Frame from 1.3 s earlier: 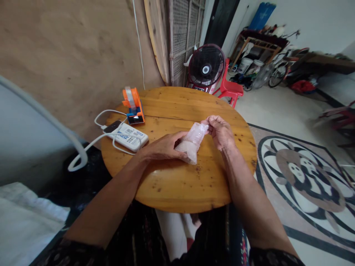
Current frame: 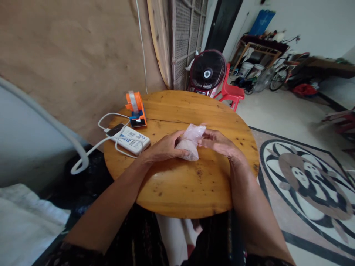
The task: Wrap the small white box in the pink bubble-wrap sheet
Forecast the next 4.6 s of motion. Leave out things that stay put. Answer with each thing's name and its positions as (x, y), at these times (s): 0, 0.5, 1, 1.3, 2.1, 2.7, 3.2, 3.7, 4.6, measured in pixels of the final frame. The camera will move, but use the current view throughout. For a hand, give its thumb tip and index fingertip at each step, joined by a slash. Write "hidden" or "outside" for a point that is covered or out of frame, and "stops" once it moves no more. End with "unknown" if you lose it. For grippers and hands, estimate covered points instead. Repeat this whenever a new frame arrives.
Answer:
pink bubble-wrap sheet: (191, 143) (191, 140) (195, 138) (196, 137) (194, 142) (197, 141) (196, 142) (195, 141) (191, 142)
left hand: (189, 155)/(191, 136) (189, 155)/(192, 132) (191, 157)/(193, 135) (189, 144)/(191, 140) (187, 149)/(190, 144) (190, 148)/(189, 144) (187, 146)/(184, 146) (184, 144)/(182, 146) (173, 135)/(172, 135)
right hand: (198, 144)/(194, 139) (197, 131)/(196, 136) (202, 125)/(202, 134) (201, 123)/(201, 132) (202, 128)/(206, 138) (209, 137)/(206, 134) (205, 131)/(207, 133) (199, 133)/(193, 130) (200, 132)/(196, 130)

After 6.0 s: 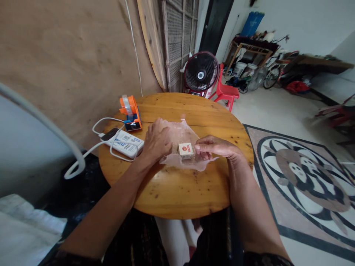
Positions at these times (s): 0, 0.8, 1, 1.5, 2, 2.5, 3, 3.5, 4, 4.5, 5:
pink bubble-wrap sheet: (184, 146) (186, 152) (186, 154) (186, 156) (180, 156) (181, 154) (181, 152) (179, 153) stops
small white box with red logo: (186, 151) (186, 151) (189, 150) (216, 148) (221, 147) stops
left hand: (170, 142)/(170, 130) (180, 155)/(184, 132) (181, 163)/(186, 136) (177, 164)/(185, 145) (177, 164)/(183, 146) (174, 160)/(180, 139) (173, 147)/(178, 144) (171, 148)/(176, 140) (171, 148)/(175, 136) (173, 150)/(179, 136) (173, 151)/(178, 137)
right hand: (195, 146)/(199, 154) (190, 158)/(184, 148) (194, 156)/(187, 147) (217, 153)/(215, 145) (189, 160)/(181, 155) (189, 143)/(190, 134) (189, 140)/(192, 136) (189, 138)/(192, 135) (189, 138)/(194, 137) (193, 138)/(190, 129) (181, 143)/(183, 132)

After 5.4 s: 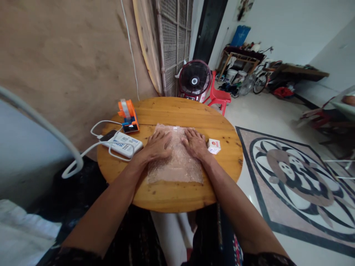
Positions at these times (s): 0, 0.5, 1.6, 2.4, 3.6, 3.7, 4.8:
pink bubble-wrap sheet: (176, 154) (176, 153) (177, 153) (177, 152) (178, 147) (177, 147) (172, 148)
left hand: (169, 151)/(171, 134) (170, 152)/(178, 140) (170, 150)/(173, 136) (170, 149)/(173, 137) (176, 156)/(174, 140) (176, 156)/(175, 141) (175, 152)/(173, 139)
right hand: (182, 138)/(185, 130) (181, 140)/(179, 131) (179, 142)/(180, 134) (181, 141)/(181, 134) (191, 138)/(190, 129) (191, 137)/(189, 128) (177, 151)/(170, 148)

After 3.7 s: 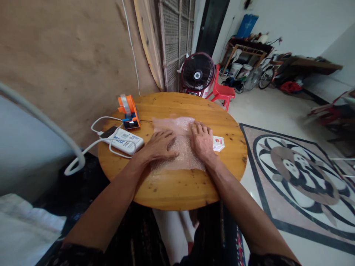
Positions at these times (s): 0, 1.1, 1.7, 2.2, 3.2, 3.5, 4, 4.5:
pink bubble-wrap sheet: (179, 144) (173, 145) (179, 146) (177, 148) stops
left hand: (177, 153)/(176, 137) (177, 149)/(175, 136) (170, 149)/(176, 132) (172, 150)/(177, 135) (175, 146)/(180, 140) (172, 148)/(181, 137) stops
right hand: (193, 134)/(191, 124) (179, 149)/(171, 146) (188, 140)/(185, 133) (186, 141)/(186, 133) (187, 137)/(186, 133) (188, 137)/(187, 131) (190, 135)/(190, 133) (189, 138)/(186, 133)

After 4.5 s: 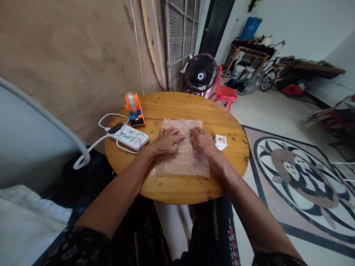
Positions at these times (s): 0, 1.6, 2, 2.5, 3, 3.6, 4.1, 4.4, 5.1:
small white box with red logo: (220, 142) (186, 155) (184, 138) (183, 141) stops
left hand: (175, 146)/(184, 138) (175, 147)/(183, 134) (174, 146)/(181, 127) (173, 147)/(181, 129) (173, 148)/(181, 131) (169, 133)/(176, 120) (170, 137)/(176, 120) stops
right hand: (193, 137)/(190, 131) (186, 159)/(186, 150) (183, 145)/(185, 135) (185, 147)/(182, 136) (182, 149)/(180, 138) (183, 150)/(181, 133) (184, 150)/(180, 138) (184, 151)/(180, 139) (183, 148)/(187, 123)

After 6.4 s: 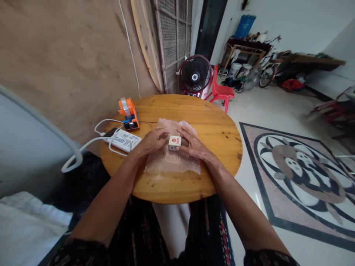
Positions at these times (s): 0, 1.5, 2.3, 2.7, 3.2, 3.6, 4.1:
pink bubble-wrap sheet: (174, 149) (181, 138) (181, 142) (178, 145) (176, 151) (177, 151) (180, 139)
left hand: (165, 139)/(170, 134) (175, 138)/(171, 136) (172, 145)/(172, 145) (167, 157)/(167, 159) (166, 167)/(167, 168) (166, 162)/(168, 163) (169, 144)/(169, 145)

